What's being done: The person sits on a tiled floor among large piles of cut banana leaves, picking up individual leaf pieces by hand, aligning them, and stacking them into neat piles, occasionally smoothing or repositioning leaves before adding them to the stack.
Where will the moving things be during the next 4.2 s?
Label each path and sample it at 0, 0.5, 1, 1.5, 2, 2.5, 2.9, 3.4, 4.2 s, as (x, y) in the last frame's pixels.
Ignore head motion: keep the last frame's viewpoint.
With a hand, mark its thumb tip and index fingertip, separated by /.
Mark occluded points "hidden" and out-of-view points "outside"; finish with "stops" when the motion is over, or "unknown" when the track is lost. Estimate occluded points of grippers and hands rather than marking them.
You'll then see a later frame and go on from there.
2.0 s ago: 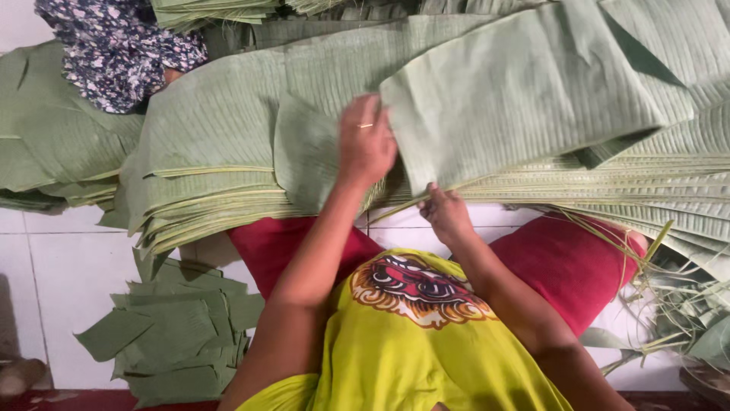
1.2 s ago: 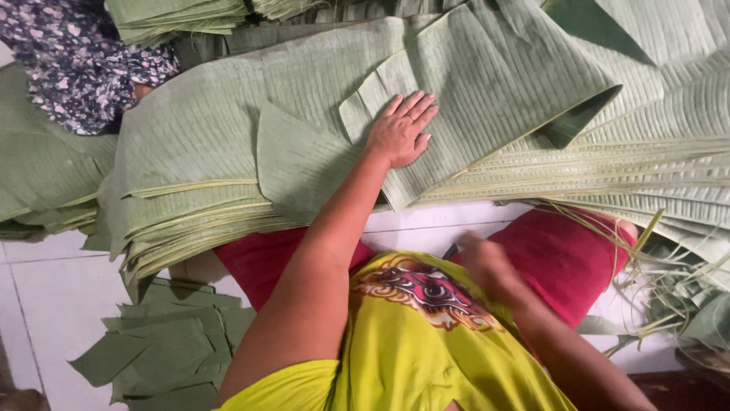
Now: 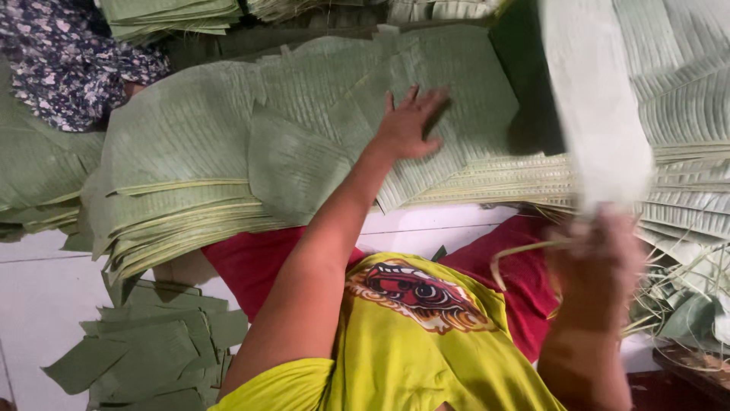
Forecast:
folded banana leaf sheet: (587, 97) (496, 101) (498, 106) (498, 94) (541, 119) (611, 88) (472, 111) (457, 119) (456, 115)
left hand: (439, 137)/(443, 86) (428, 133)/(436, 97) (422, 147)/(425, 114) (424, 160)/(435, 142) (438, 160)/(446, 127) (444, 173)/(446, 114) (399, 92)/(377, 56) (422, 151)/(424, 119) (435, 170)/(446, 153)
right hand: (609, 213)/(603, 205) (396, 209)/(398, 214) (453, 264)/(449, 269) (459, 158)/(469, 173) (571, 190)/(566, 187) (729, 199)/(715, 207) (399, 209)/(401, 212) (454, 260)/(445, 262) (475, 166)/(475, 174)

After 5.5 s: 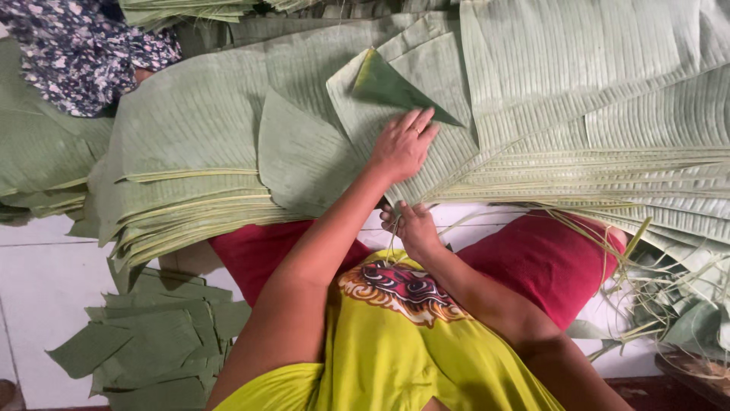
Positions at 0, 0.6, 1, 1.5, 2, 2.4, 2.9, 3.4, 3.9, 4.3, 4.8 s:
long banana leaf sheet: (587, 57) (587, 57) (587, 57) (587, 57) (587, 57) (584, 71) (583, 79) (538, 91) (495, 97) (494, 97) (489, 95)
left hand: (429, 147)/(437, 127) (436, 133)/(444, 110) (438, 126)/(441, 100) (436, 136)/(440, 107) (439, 145)/(453, 117) (446, 154)/(458, 137) (452, 160)/(455, 125) (360, 54)/(346, 26) (425, 134)/(430, 99) (426, 140)/(429, 102) (439, 160)/(452, 142)
right hand: (402, 201)/(399, 207) (399, 212)/(396, 216) (397, 211)/(393, 218) (502, 258)/(499, 253) (484, 148)/(480, 157) (477, 154)/(481, 165) (506, 171)/(502, 166) (427, 217)/(427, 224) (393, 237)/(389, 228) (505, 247)/(516, 225) (473, 155)/(471, 164)

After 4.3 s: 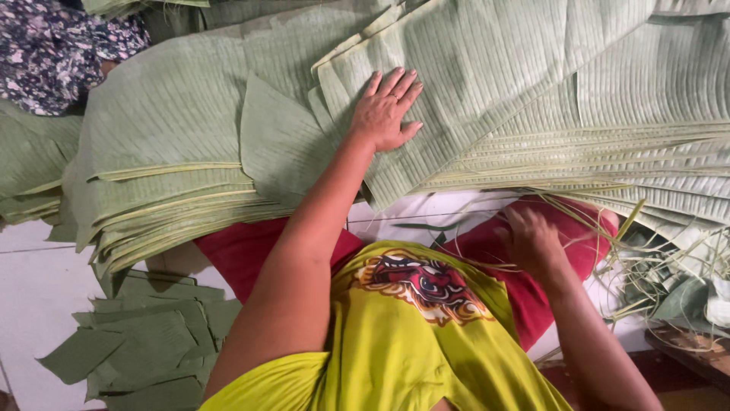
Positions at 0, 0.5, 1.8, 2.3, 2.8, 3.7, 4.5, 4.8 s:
long banana leaf sheet: (485, 78) (479, 76) (441, 88) (439, 85) (493, 126) (405, 123) (412, 140) (394, 129)
left hand: (417, 125)/(418, 86) (431, 145)/(443, 126) (419, 127)/(428, 96) (429, 146)/(440, 127) (425, 124)/(424, 73) (425, 126)/(426, 91) (434, 133)/(442, 106) (433, 128)/(450, 95)
right hand: (500, 231)/(510, 207) (465, 139)/(463, 148) (493, 251)/(491, 246) (478, 130)/(481, 123) (517, 219)/(508, 220) (532, 175)/(532, 181) (654, 201)/(655, 196) unknown

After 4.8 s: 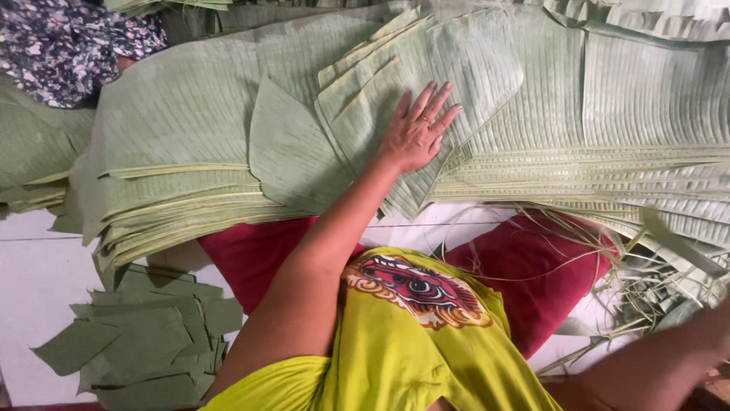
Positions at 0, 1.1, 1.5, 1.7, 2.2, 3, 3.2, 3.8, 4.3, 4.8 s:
small cut banana leaf pieces: (294, 145) (294, 145) (294, 145) (294, 145) (294, 145) (307, 146) (318, 147) (277, 163) (446, 130) (693, 23)
left hand: (439, 137)/(457, 106) (424, 105)/(425, 71) (417, 104)/(408, 64) (426, 131)/(419, 91) (420, 123)/(407, 71) (280, 114)/(258, 78) (298, 125)/(266, 78) (253, 118)/(248, 105) (372, 91)/(372, 71) (406, 155)/(403, 119)

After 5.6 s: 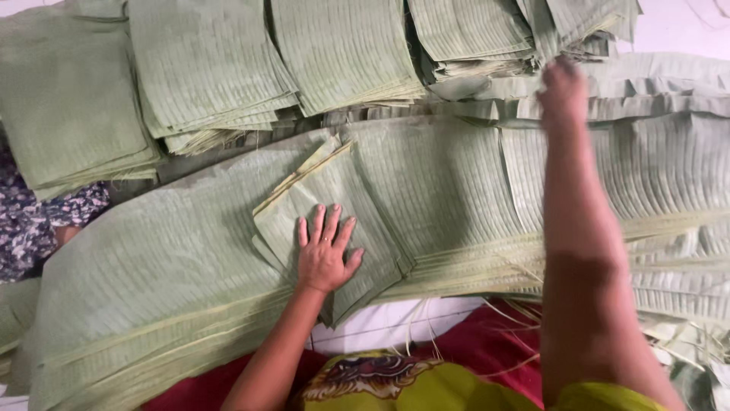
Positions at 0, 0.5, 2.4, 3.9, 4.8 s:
stack of large banana leaf squares: (333, 226) (337, 210) (364, 189) (350, 175) (352, 179)
left hand: (361, 249)/(351, 218) (311, 236)/(295, 225) (347, 198)/(349, 195) (383, 195)/(365, 167) (402, 201)/(398, 170)
right hand: (548, 62)/(551, 52) (410, 190)/(419, 172) (538, 207)/(536, 219) (390, 259)/(390, 265) unknown

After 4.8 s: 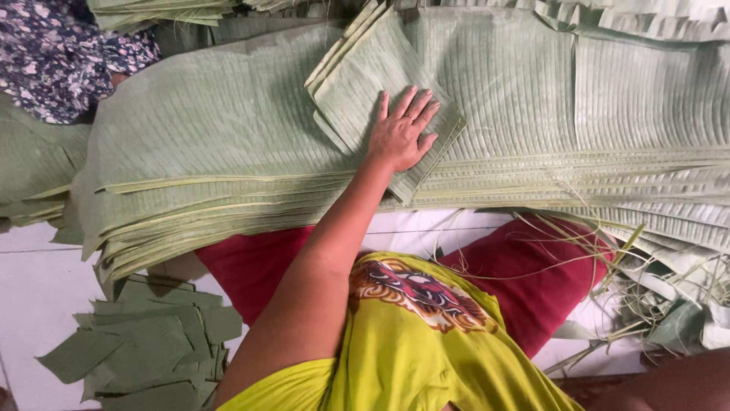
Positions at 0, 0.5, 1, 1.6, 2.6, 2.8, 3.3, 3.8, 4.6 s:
stack of large banana leaf squares: (386, 105) (388, 104) (462, 117) outside hidden hidden hidden hidden hidden
long whole banana leaf: (308, 120) (308, 120) (308, 120) (308, 120) (308, 120) (308, 120) (415, 91) (493, 95) (516, 99)
left hand: (434, 136)/(435, 102) (418, 131)/(419, 91) (405, 148)/(405, 119) (391, 203)/(402, 164) (394, 183)/(394, 171) (401, 167)/(398, 151) (400, 150)/(399, 145) (396, 177)/(400, 137) (395, 149)/(395, 136)

